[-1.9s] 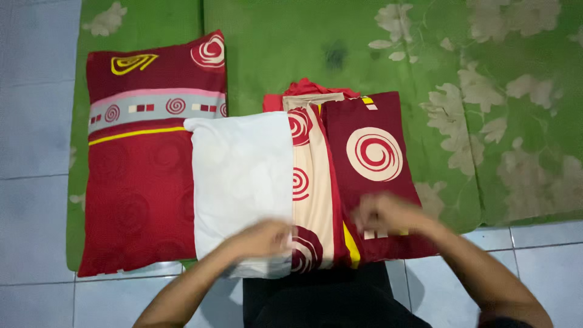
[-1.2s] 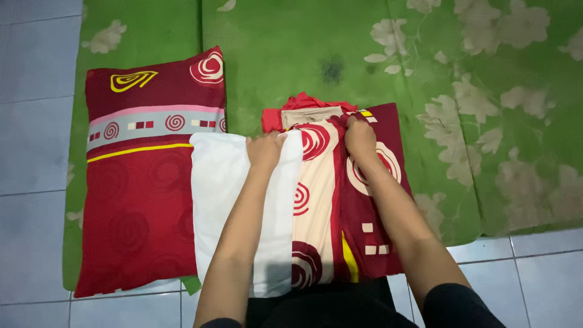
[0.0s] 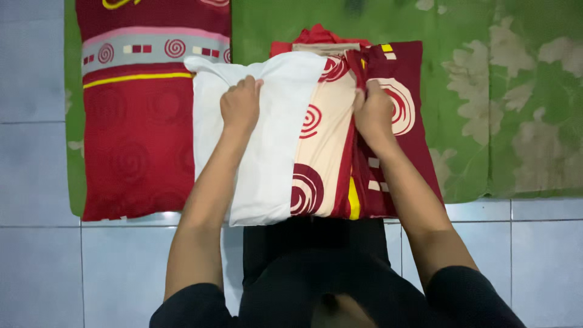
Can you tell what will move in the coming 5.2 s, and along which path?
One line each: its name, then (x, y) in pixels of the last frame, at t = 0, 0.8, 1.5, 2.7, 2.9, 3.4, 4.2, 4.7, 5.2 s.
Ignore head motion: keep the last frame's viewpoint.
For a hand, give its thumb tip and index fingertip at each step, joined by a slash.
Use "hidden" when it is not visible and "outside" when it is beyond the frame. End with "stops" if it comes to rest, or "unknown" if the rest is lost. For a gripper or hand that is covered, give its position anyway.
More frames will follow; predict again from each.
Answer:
white pillow: (271, 138) (274, 126) (278, 114) (282, 120) (279, 120) (278, 126) (277, 126) (281, 137) (277, 116)
red patterned pillowcase: (363, 135) (362, 126) (372, 115) (377, 121) (376, 121) (377, 128) (381, 129) (385, 139) (381, 147)
left hand: (262, 82)/(252, 87) (289, 193)/(285, 167) (289, 195)/(293, 188) (291, 116)/(283, 103) (308, 98)/(297, 83) (304, 100)/(298, 98) (303, 190)/(302, 181) (259, 165)/(238, 152) (191, 84)/(177, 92)
right hand: (358, 90)/(364, 89) (348, 172)/(359, 175) (338, 200)/(333, 194) (373, 121)/(377, 114) (347, 91)/(361, 73) (350, 69)/(363, 56) (335, 177)/(347, 177) (373, 159)/(391, 151) (389, 135)/(392, 134)

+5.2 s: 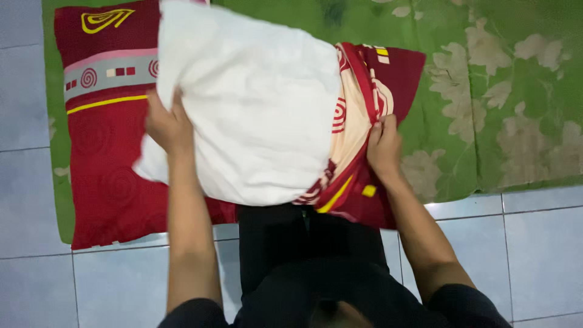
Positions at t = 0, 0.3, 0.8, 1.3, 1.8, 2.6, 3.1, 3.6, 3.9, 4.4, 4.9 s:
white pillow: (266, 114) (277, 95) (269, 101) (288, 58) (296, 50) (292, 61) stops
red patterned pillowcase: (369, 137) (330, 182) (317, 177) (305, 155) (308, 148) (306, 169) (307, 164) (310, 161) (309, 163) (306, 162) (305, 168)
left hand: (181, 89)/(168, 98) (200, 31)/(193, 16) (232, 154)/(213, 151) (215, 88)/(212, 80) (253, 131)/(235, 100) (292, 154)/(285, 139) (250, 141)/(237, 129) (250, 137)/(227, 124) (251, 151)/(233, 136) (269, 158)/(264, 139) (300, 159)/(294, 140)
right hand: (376, 125)/(378, 123) (331, 170)/(334, 167) (351, 85)/(363, 73) (372, 73)/(375, 67) (356, 126)/(365, 96) (312, 151)/(320, 138) (353, 132)/(368, 116) (364, 131)/(380, 114) (365, 135)/(379, 116) (351, 144)/(361, 124) (315, 160)/(318, 138)

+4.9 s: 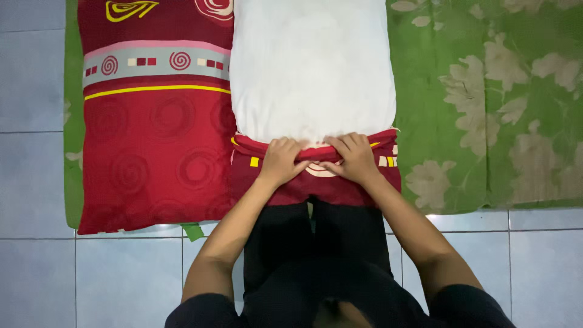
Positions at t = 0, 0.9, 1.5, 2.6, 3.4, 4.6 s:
white pillow: (312, 67) (312, 67) (312, 67) (318, 54) (325, 68) (311, 77)
red patterned pillowcase: (315, 173) (316, 177) (318, 172) (324, 147) (324, 160) (320, 172)
left hand: (311, 164)/(307, 145) (290, 169)/(288, 149) (270, 159)/(259, 142) (261, 117)/(242, 100) (265, 139)/(246, 117) (266, 152)/(264, 140)
right hand: (326, 166)/(331, 144) (342, 167)/(348, 149) (359, 158)/(372, 140) (382, 120)/(405, 90) (395, 130)/(401, 108) (300, 119)/(296, 103)

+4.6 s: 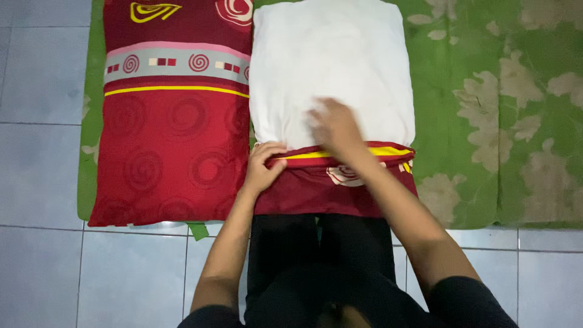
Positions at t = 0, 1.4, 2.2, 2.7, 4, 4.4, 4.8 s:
white pillow: (332, 89) (335, 96) (329, 90) (337, 87) (342, 65) (346, 70) (357, 74)
red patterned pillowcase: (332, 182) (323, 189) (322, 186) (332, 180) (311, 146) (315, 148) (310, 149)
left hand: (280, 160)/(279, 147) (249, 185)/(245, 191) (303, 193)/(298, 162) (318, 203)/(320, 195) (302, 154)/(305, 149) (332, 178)/(333, 154) (348, 182)/(354, 176)
right hand: (317, 129)/(314, 113) (268, 132)/(267, 132) (283, 138)/(278, 128) (341, 198)/(343, 194) (396, 73)/(402, 62) (408, 118)/(417, 110) (370, 174)/(373, 171)

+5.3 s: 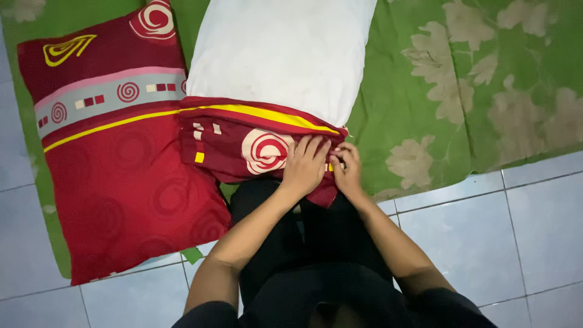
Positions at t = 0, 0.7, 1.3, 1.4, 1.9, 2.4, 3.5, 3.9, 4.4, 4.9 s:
red patterned pillowcase: (264, 146) (259, 152) (260, 153) (260, 153) (261, 154) (261, 157) (261, 158) (260, 168) (265, 166) (262, 170)
left hand: (325, 162)/(326, 144) (323, 171)/(323, 151) (338, 161)/(334, 158) (336, 164)/(333, 161) (316, 166)/(303, 149) (235, 160)/(228, 148) (186, 132)/(191, 133) (195, 152)/(203, 150) (197, 148)/(198, 147) (208, 152)/(205, 154)
right hand: (335, 158)/(338, 153) (330, 162)/(332, 161) (335, 105)/(335, 108) (335, 105)/(335, 108) (334, 144)/(344, 134) (272, 169)/(270, 155) (212, 154)/(211, 143) (193, 123)/(182, 125) (204, 114)/(197, 110) (212, 116)/(209, 114)

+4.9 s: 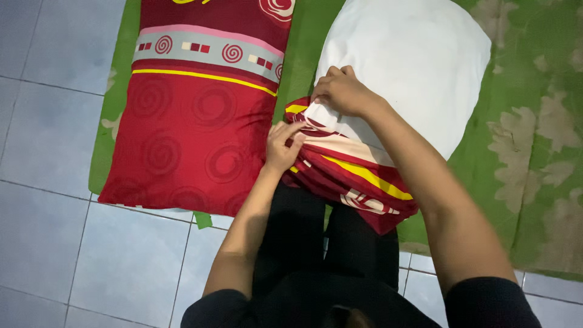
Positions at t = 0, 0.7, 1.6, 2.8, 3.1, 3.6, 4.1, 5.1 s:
white pillow: (397, 84) (387, 81) (386, 75) (483, 13) stops
red patterned pillowcase: (344, 171) (348, 173) (342, 169) (389, 126) (382, 119) (380, 138) (372, 139) (355, 150)
left hand: (303, 136)/(298, 136) (330, 177)/(336, 153) (333, 175)/(352, 156) (374, 180)/(378, 168) (363, 178)/(372, 169) (328, 135)/(336, 118) (356, 144)/(355, 111) (386, 146)/(394, 121)
right hand: (318, 105)/(315, 103) (376, 188)/(387, 175) (437, 136)/(442, 136) (304, 102)/(304, 78) (417, 76)/(434, 59) (376, 158)/(384, 140) (393, 144)/(404, 110) (404, 156)/(431, 134)

